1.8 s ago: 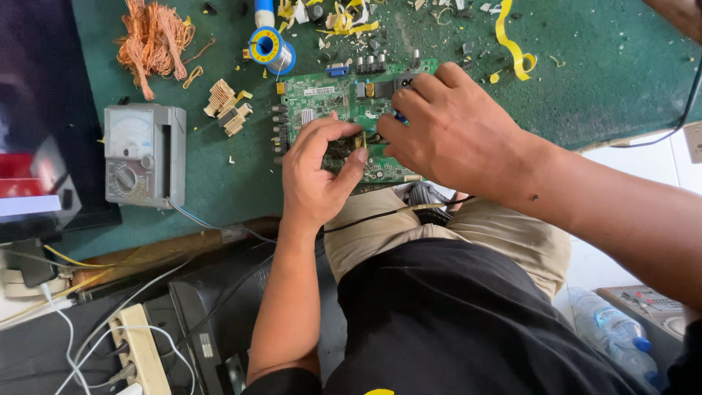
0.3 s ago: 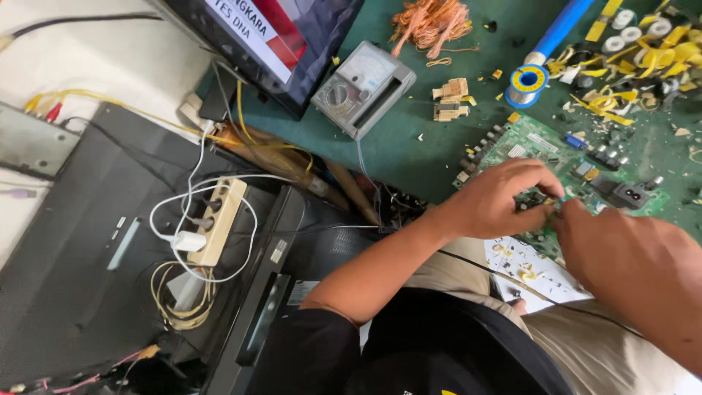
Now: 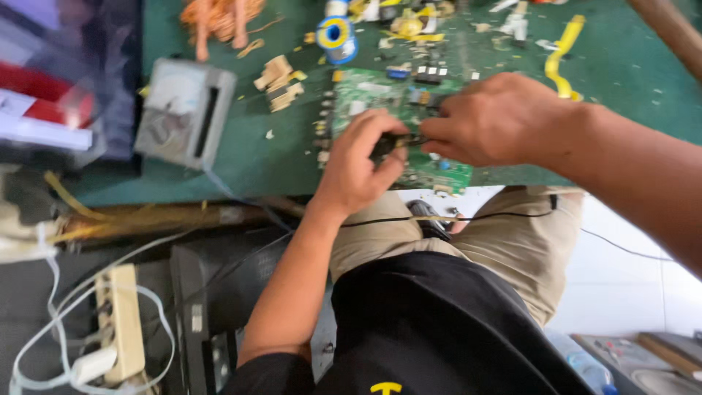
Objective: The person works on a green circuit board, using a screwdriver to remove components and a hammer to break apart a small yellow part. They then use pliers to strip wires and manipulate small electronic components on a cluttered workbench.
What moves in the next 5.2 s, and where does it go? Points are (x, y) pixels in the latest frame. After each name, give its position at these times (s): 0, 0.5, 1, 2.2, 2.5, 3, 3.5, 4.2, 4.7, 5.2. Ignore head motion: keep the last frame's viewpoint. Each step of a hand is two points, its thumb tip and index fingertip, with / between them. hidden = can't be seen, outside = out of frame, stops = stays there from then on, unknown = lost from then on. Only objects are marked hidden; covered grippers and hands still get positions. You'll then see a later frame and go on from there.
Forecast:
small yellow-taped transformer: (391, 147) (404, 147) (402, 147) (401, 150) (399, 151) (399, 150) (400, 150) (402, 157) (399, 160) (353, 138)
blue-handled cutters: (429, 135) (447, 129) hidden hidden (454, 126) (455, 138) (457, 138) (458, 138) (453, 142) (484, 106)
left hand: (407, 151)/(409, 134) (415, 145)/(417, 133) (414, 145)/(417, 133) (412, 146)/(417, 135) (405, 149)/(414, 138) (404, 149)/(414, 137) (407, 146)/(417, 135) (404, 166)/(412, 144) (409, 167)/(411, 150) (353, 158)/(340, 135)
right hand: (433, 146)/(451, 138) (431, 158)/(452, 143) (437, 143)/(440, 144) (434, 144)/(446, 152) (430, 165)/(448, 147) (432, 162)/(452, 150) (452, 154)/(448, 157) (431, 161)/(456, 153) (435, 156)/(449, 157) (461, 122)/(477, 89)

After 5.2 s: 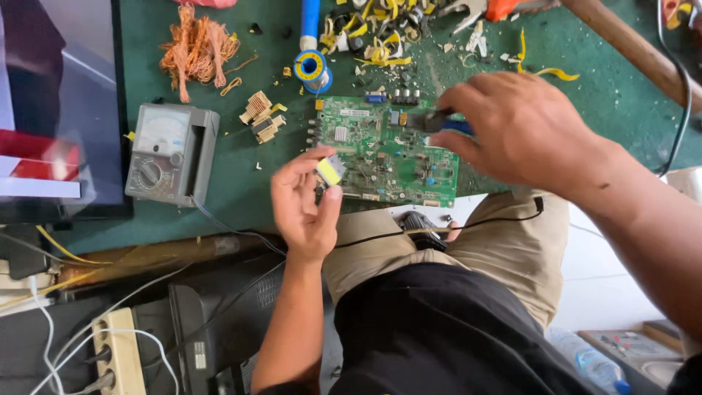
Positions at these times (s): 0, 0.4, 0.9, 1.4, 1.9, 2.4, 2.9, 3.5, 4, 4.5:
green circuit board: (386, 150) (376, 149) (423, 94) outside outside stops
small yellow-taped transformer: (329, 170) (275, 173) (269, 158) (294, 147) (284, 162) (340, 173) (375, 209) (365, 214) (383, 153) (402, 125)
blue-handled cutters: (450, 125) (449, 209) (582, 76) outside outside (493, 102) (427, 159) (437, 63) stops
left hand: (331, 189)/(316, 168) (275, 188)/(263, 173) (264, 172)/(258, 152) (293, 161)/(285, 144) (283, 177)/(274, 154) (355, 188)/(325, 157) (396, 214)/(373, 185) (390, 222)/(356, 199) (401, 171)/(379, 138) (417, 140)/(389, 106)
right hand: (431, 141)/(442, 109) (440, 221)/(429, 192) (538, 71)/(567, 47) outside outside (468, 119)/(486, 77) (433, 177)/(429, 150) (423, 183)/(423, 143) (534, 81)/(548, 55) (550, 10)/outside

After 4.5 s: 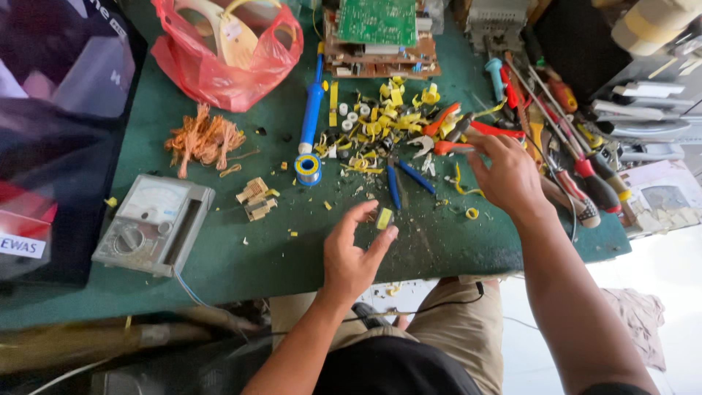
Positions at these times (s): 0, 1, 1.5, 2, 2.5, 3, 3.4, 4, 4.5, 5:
small yellow-taped transformer: (383, 218) (329, 211) (371, 216) (384, 230) (395, 236) (389, 236) (384, 241) stops
orange-handled pliers: (441, 137) (436, 191) (408, 233) stops
wooden-handled hammer: (526, 172) (526, 172) (526, 172) (492, 148) (472, 250) (452, 259) (427, 257) (424, 252) (441, 251) (464, 250)
left hand: (394, 230)/(373, 204) (339, 219)/(317, 199) (380, 230)/(361, 204) (390, 237)/(384, 223) (395, 239)/(388, 234) (400, 244)/(389, 224) (395, 246)/(384, 231) stops
right hand: (472, 156)/(473, 140) (445, 213)/(440, 204) (455, 190)/(456, 181) (500, 159)/(504, 145) (481, 264)/(480, 245) (463, 276)/(461, 249) (444, 275)/(435, 252) (444, 269)/(433, 248) (450, 269)/(449, 250) (460, 269)/(462, 248)

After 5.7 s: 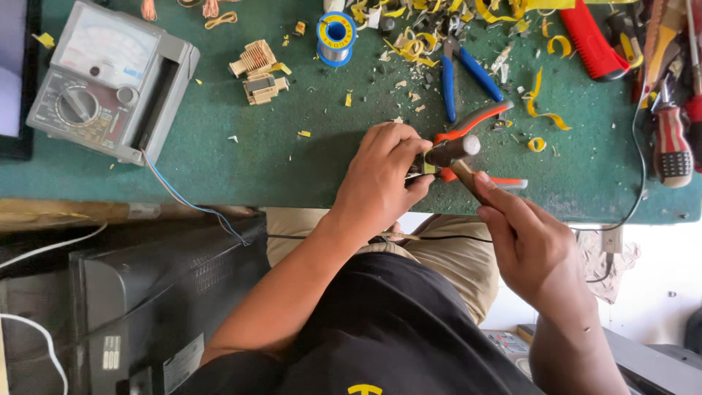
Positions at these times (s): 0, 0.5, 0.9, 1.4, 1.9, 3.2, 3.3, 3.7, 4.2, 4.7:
wooden-handled hammer: (472, 184) (498, 191) (482, 189) (480, 183) (501, 194) (487, 185) (541, 193) (515, 189) (532, 187) (562, 197)
left hand: (428, 177)/(427, 149) (434, 163)/(432, 149) (435, 165)/(431, 151) (434, 164)/(431, 150) (446, 174)/(431, 147) (434, 172)/(425, 148) stops
right hand: (488, 212)/(485, 182) (505, 215)/(513, 187) (500, 219)/(494, 195) (495, 216)/(490, 184) (503, 219)/(510, 190) (501, 210)/(500, 180) (528, 213)/(545, 189) (519, 211)/(530, 181) (523, 208)/(539, 177) (541, 217)/(564, 187)

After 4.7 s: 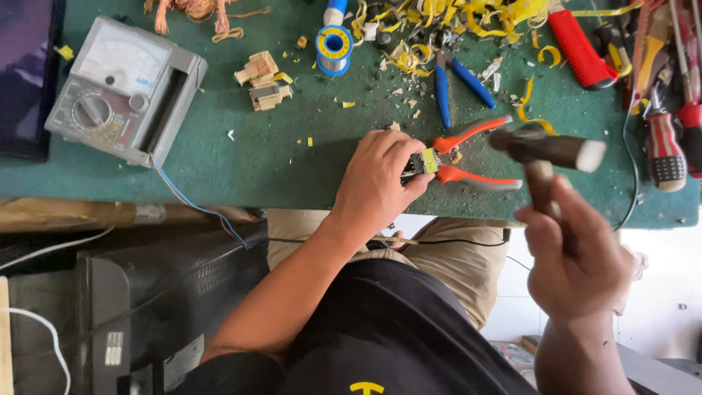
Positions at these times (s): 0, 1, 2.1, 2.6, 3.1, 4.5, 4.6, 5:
small yellow-taped transformer: (426, 161) (404, 128) (408, 144) (436, 159) (432, 160) (431, 153) (424, 152) (416, 145)
wooden-handled hammer: (543, 192) (590, 126) (601, 160) stops
red utility knife: (579, 50) (579, 50) (653, 26) (484, 201) (485, 192) (535, 174) (535, 157) (545, 89)
left hand: (428, 176)/(419, 152) (414, 151)/(400, 118) (417, 169)/(412, 131) (442, 174)/(440, 145) (436, 175)/(435, 144) (433, 170)/(435, 138) (428, 168)/(431, 134) (412, 160)/(414, 119)
right hand: (531, 216)/(551, 186) (543, 117)/(572, 94) (584, 62)/outside (474, 210)/(476, 179) (468, 205)/(459, 170) (518, 181)/(522, 145) (519, 165)/(530, 130) (465, 135)/(491, 88)

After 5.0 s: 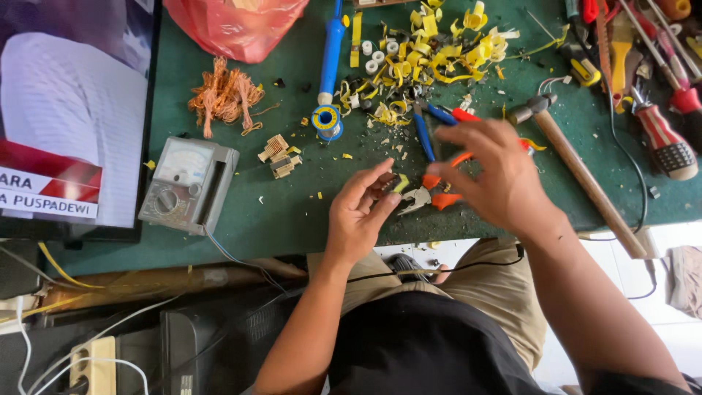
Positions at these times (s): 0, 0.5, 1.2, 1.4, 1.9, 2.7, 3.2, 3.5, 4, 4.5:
small yellow-taped transformer: (397, 183) (400, 190) (397, 186) (384, 178) (383, 182) (390, 193) (391, 191) (392, 193) (396, 196) (401, 194)
blue-handled cutters: (430, 123) (430, 123) (430, 123) (430, 123) (429, 106) (443, 206) (467, 213) (453, 217) (439, 218) (441, 208)
left hand: (396, 196)/(389, 163) (399, 199)/(391, 176) (402, 200)/(392, 170) (391, 191)/(381, 164) (394, 197)/(376, 170) (398, 210)/(385, 184) (398, 209)/(387, 181) (400, 210)/(389, 183) (402, 214)/(393, 187) (411, 210)/(398, 179)
right hand: (430, 168)/(443, 128) (408, 193)/(409, 188) (411, 192)/(409, 179) (415, 177)/(416, 163) (438, 120)/(443, 113) (434, 218)/(443, 195) (447, 243)/(462, 215) (446, 229)/(448, 195) (423, 226)/(426, 193) (427, 213)/(424, 195)

